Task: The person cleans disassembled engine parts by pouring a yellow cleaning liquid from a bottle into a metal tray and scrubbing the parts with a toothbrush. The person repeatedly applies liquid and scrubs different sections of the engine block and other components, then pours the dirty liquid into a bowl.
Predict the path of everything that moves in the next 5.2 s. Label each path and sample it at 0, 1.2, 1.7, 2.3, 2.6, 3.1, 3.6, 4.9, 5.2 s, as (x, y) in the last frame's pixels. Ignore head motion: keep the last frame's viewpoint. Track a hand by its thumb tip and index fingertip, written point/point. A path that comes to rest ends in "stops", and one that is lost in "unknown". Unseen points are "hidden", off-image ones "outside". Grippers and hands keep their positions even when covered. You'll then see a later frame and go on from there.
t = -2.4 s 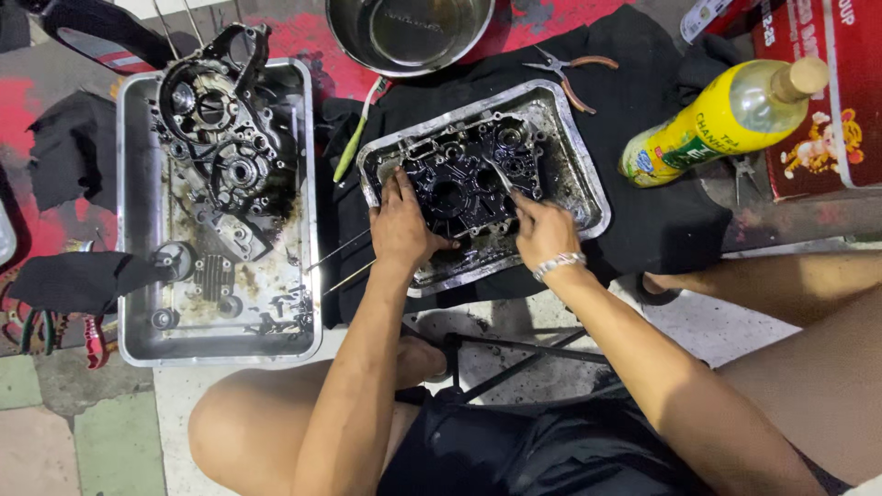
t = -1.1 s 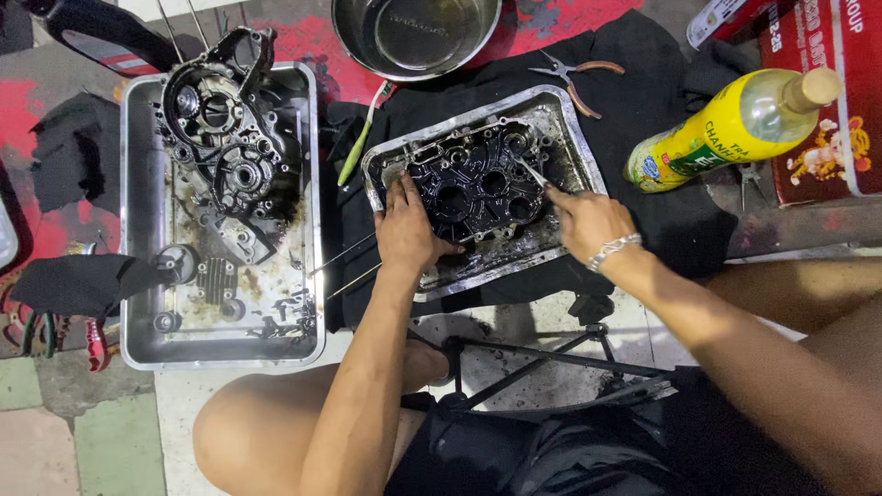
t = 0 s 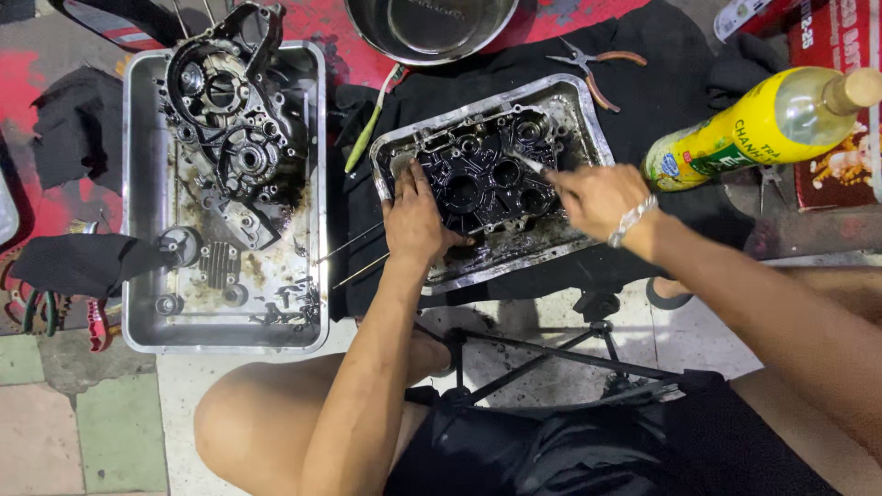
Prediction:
dirty gray toothbrush: (543, 171) (512, 168) (515, 161) (514, 149) (508, 158) (506, 177) (506, 196) (478, 185) (472, 184)
right hand: (563, 187)/(547, 171) (516, 186)/(510, 170) (528, 199)/(523, 172) (527, 177)/(519, 163) (510, 201)/(519, 187) (516, 205)/(507, 186) (512, 215)/(507, 201) (496, 208)/(484, 188) (487, 207)/(480, 193)

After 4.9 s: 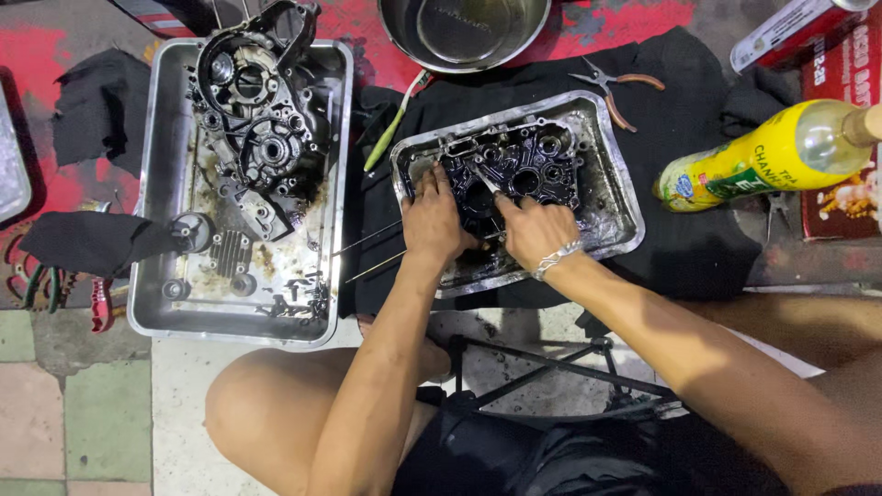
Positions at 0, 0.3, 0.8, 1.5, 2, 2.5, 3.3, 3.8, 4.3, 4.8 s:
dirty gray toothbrush: (498, 193) (492, 192) (488, 211) (475, 214) (500, 199) (472, 189) (482, 193) (490, 189) (511, 186) (521, 185)
right hand: (513, 216)/(502, 196) (505, 214)/(499, 200) (502, 233)/(495, 215) (495, 233)/(486, 221) (512, 221)/(506, 208) (489, 213)/(480, 202) (498, 218)/(491, 206) (503, 212)/(496, 198) (522, 205)/(514, 192) (543, 204)/(532, 189)

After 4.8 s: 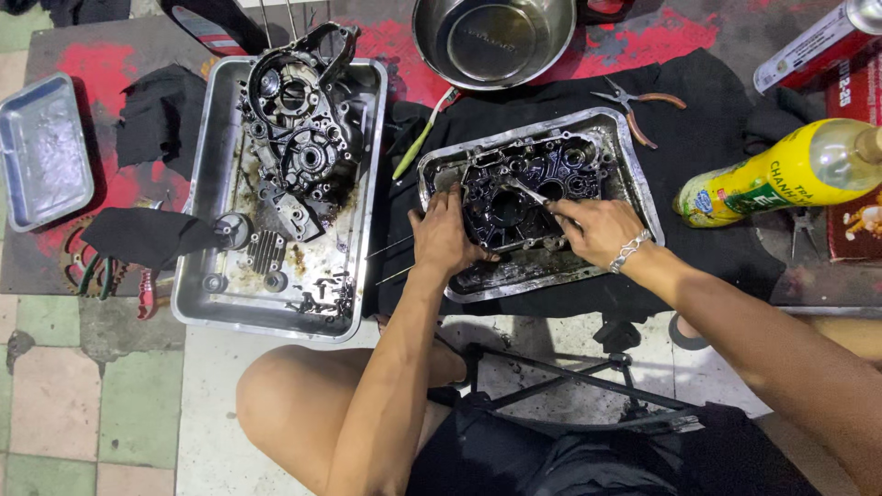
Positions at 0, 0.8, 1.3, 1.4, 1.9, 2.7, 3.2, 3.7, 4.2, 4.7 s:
dirty gray toothbrush: (542, 201) (544, 211) (562, 233) (556, 221) (525, 260) (528, 251) (510, 238) (512, 214) (518, 213) (506, 234)
right hand: (562, 220)/(552, 206) (557, 240)/(553, 225) (572, 258)/(565, 240) (567, 247)/(560, 232) (535, 283)/(531, 269) (532, 277)/(529, 264) (518, 265)/(516, 253) (512, 246)/(514, 231) (521, 233)/(520, 218) (520, 265)/(514, 250)

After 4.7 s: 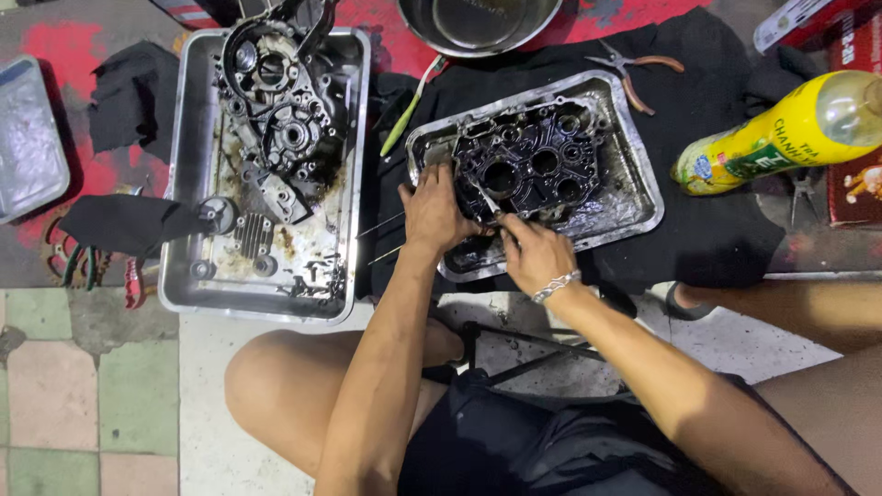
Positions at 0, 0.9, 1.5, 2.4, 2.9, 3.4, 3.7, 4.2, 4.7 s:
dirty gray toothbrush: (495, 209) (513, 216) (531, 218) (553, 222) (582, 207) (568, 203) (579, 197) (572, 200) (581, 204)
right hand: (509, 240)/(503, 225) (525, 238)/(516, 230) (557, 234)/(546, 224) (566, 239)/(562, 228) (610, 221)/(600, 212) (603, 204)/(584, 197) (607, 204)/(588, 197) (603, 224)/(587, 211) (599, 232)/(585, 218)

